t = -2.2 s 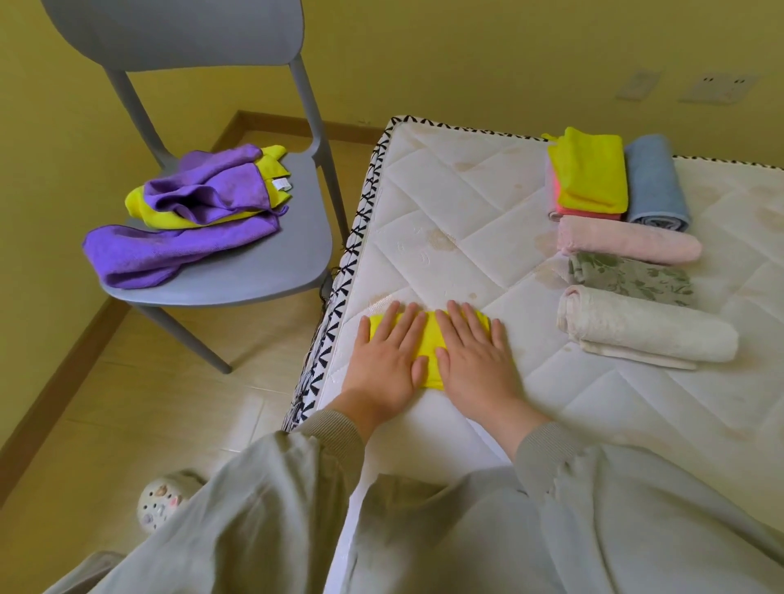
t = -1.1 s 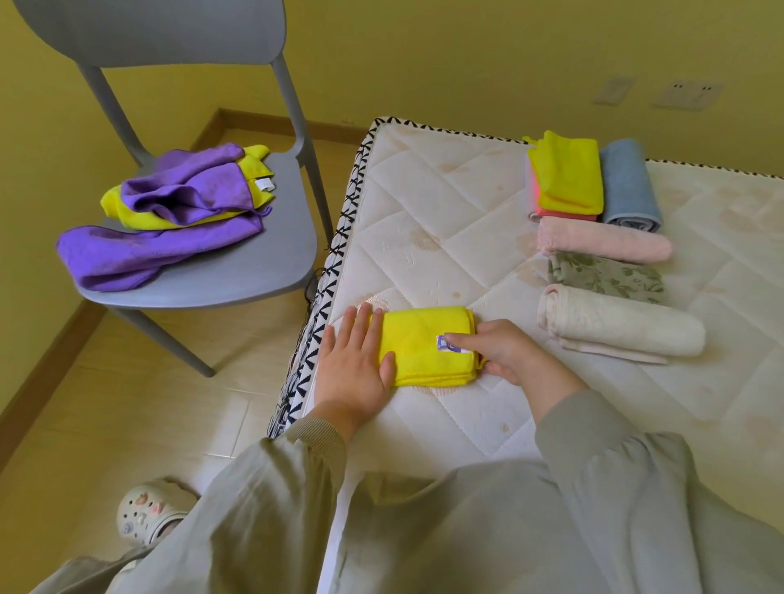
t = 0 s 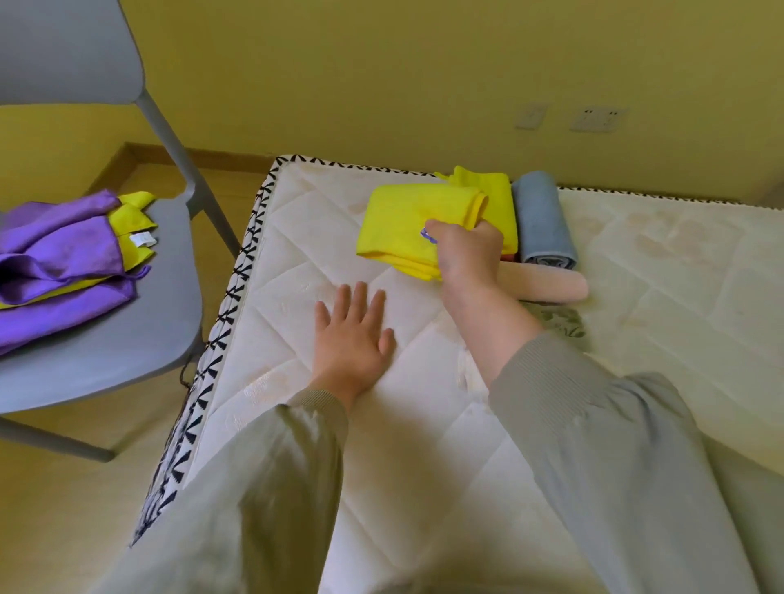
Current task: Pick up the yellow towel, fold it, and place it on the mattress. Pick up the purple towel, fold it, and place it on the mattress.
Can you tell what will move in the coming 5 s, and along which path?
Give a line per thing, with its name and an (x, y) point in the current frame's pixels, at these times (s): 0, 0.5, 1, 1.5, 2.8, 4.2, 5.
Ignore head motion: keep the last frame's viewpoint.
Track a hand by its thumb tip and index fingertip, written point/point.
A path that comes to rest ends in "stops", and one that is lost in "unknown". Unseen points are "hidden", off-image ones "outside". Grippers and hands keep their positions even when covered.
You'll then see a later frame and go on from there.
folded yellow towel: (420, 229) (485, 182) (497, 146) (482, 188) (488, 198) stops
purple towel with hanging loop: (55, 246) (55, 246) (55, 246) (55, 246) (55, 246) (99, 245) (191, 256)
left hand: (388, 328)/(377, 291) (394, 320)/(391, 283) (394, 320)/(390, 282) (393, 320)/(389, 283) (388, 325)/(380, 288) outside outside
right hand: (427, 224)/(433, 225) (495, 203)/(486, 171) (518, 161)/(506, 129) (457, 209)/(478, 211) (444, 241)/(472, 211) (110, 297)/(124, 258) outside

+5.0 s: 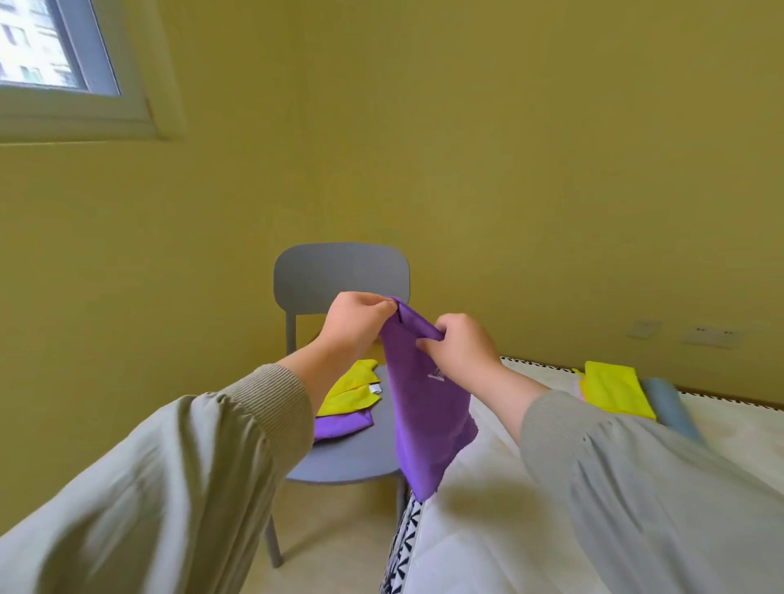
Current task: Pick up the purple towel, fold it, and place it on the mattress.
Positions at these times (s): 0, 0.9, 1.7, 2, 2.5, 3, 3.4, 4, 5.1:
purple towel with hanging loop: (429, 402) (458, 426) (415, 462) (422, 472) (443, 413) (482, 445) (513, 526) (496, 465) (494, 518)
left hand: (394, 305)/(397, 315) (420, 349)/(433, 338) (457, 296)/(415, 323) (422, 360)/(397, 333) (293, 304)/(301, 299) (367, 302)/(370, 316) (389, 364)/(385, 373) (429, 376)/(428, 366) (401, 555)/(418, 543)
right hand: (421, 340)/(436, 348) (504, 226)/(447, 192) (500, 333)/(510, 343) (527, 310)/(505, 325) (622, 280)/(585, 274) (669, 298)/(678, 311) (622, 358)/(650, 377) (565, 381)/(555, 374) (603, 586)/outside

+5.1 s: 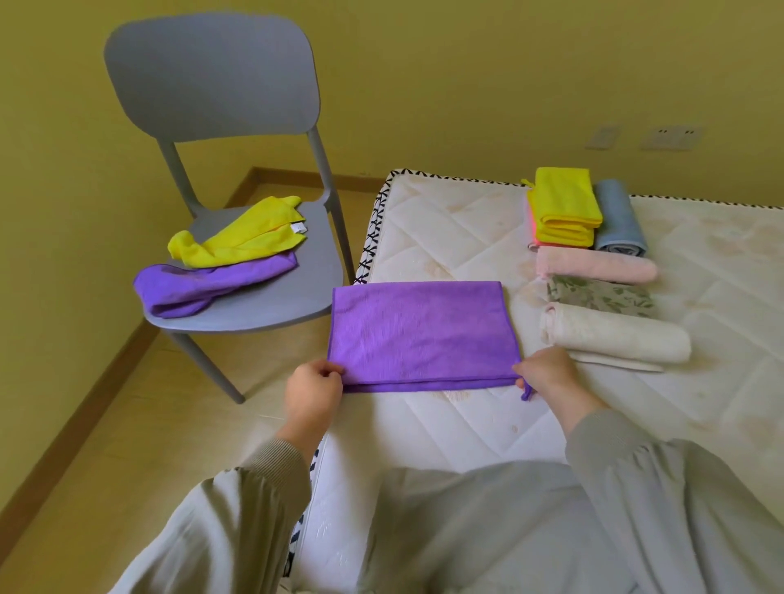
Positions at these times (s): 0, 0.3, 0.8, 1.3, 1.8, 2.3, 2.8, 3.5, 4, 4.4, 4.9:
left hand: (327, 381)/(346, 369) (323, 378)/(338, 373) (380, 356)/(384, 337) (383, 366)/(379, 337) (383, 364)/(377, 334) (383, 351)/(375, 339) (428, 322)/(421, 296) (409, 343)/(396, 312) (405, 346)/(394, 317) (406, 348)/(394, 316) (402, 346)/(390, 310)
right hand: (522, 374)/(519, 382) (523, 383)/(519, 397) (447, 348)/(457, 312) (399, 333)/(409, 302) (455, 306)/(473, 281) (459, 328)/(470, 303) (460, 330)/(471, 303) (459, 328)/(469, 301) (475, 322)/(508, 307) (496, 314)/(497, 323) (459, 285)/(452, 284)

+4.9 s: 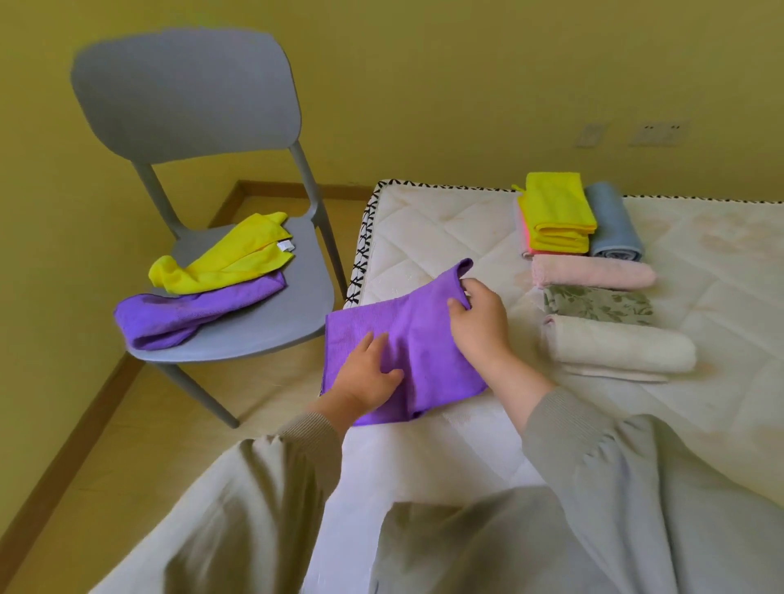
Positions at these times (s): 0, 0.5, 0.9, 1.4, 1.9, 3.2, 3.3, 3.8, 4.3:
purple towel with hanging loop: (405, 350) (419, 379) (414, 402) (376, 365) (402, 345) (422, 370) (424, 376) (425, 388) (422, 393)
left hand: (399, 367)/(384, 329) (352, 250)/(348, 186) (363, 278)/(376, 223) (253, 138)/(276, 185) (270, 210)/(282, 237) (348, 312)/(365, 319) (362, 346)/(370, 348) (358, 418)/(376, 410) (343, 384)/(354, 386)
right hand: (455, 301)/(448, 301) (384, 272)/(399, 281) (388, 272)/(379, 263) (491, 255)/(498, 249) (517, 205)/(515, 201) (479, 304)/(479, 304) (480, 345)/(483, 342) (489, 411)/(478, 405) (466, 362)/(470, 334)

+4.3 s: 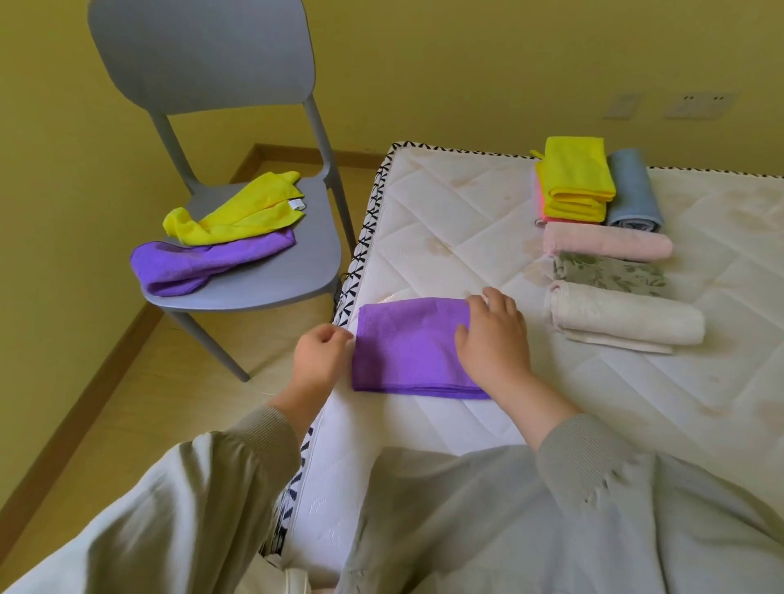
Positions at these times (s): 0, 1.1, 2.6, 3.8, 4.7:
purple towel with hanging loop: (419, 348) (417, 345) (421, 348) (426, 310) (424, 363)
left hand: (344, 335)/(354, 338) (363, 296)/(361, 294) (411, 337)/(402, 311) (429, 287)/(440, 284) (372, 352)/(371, 356)
right hand: (463, 320)/(470, 294) (414, 348)/(433, 303) (438, 337)/(444, 305) (483, 259)/(517, 242) (463, 339)/(475, 347)

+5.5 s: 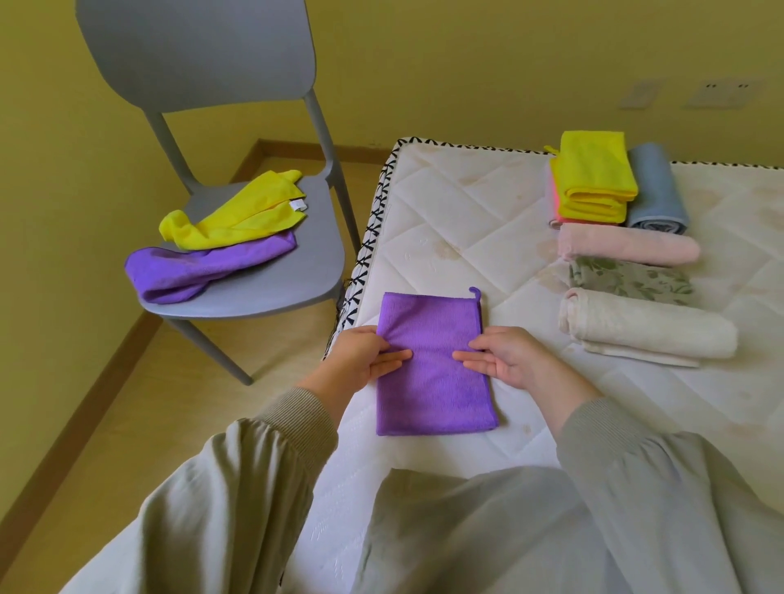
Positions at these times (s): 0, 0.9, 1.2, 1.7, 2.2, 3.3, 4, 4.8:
purple towel with hanging loop: (434, 364) (437, 363) (434, 367) (433, 376) (441, 377) (434, 369) (481, 307) (528, 253)
left hand: (385, 350)/(394, 336) (398, 350)/(399, 322) (405, 343)/(382, 338) (386, 384)/(375, 321) (433, 361)/(436, 322) (406, 362)/(395, 352) (420, 306)/(411, 288) (430, 313)/(422, 287)
right hand: (469, 347)/(469, 338) (467, 337)/(471, 333) (447, 353)/(463, 359) (453, 392)/(469, 379) (478, 331)/(495, 312) (468, 373)/(473, 370) (480, 313)/(481, 304) (546, 245)/(555, 206)

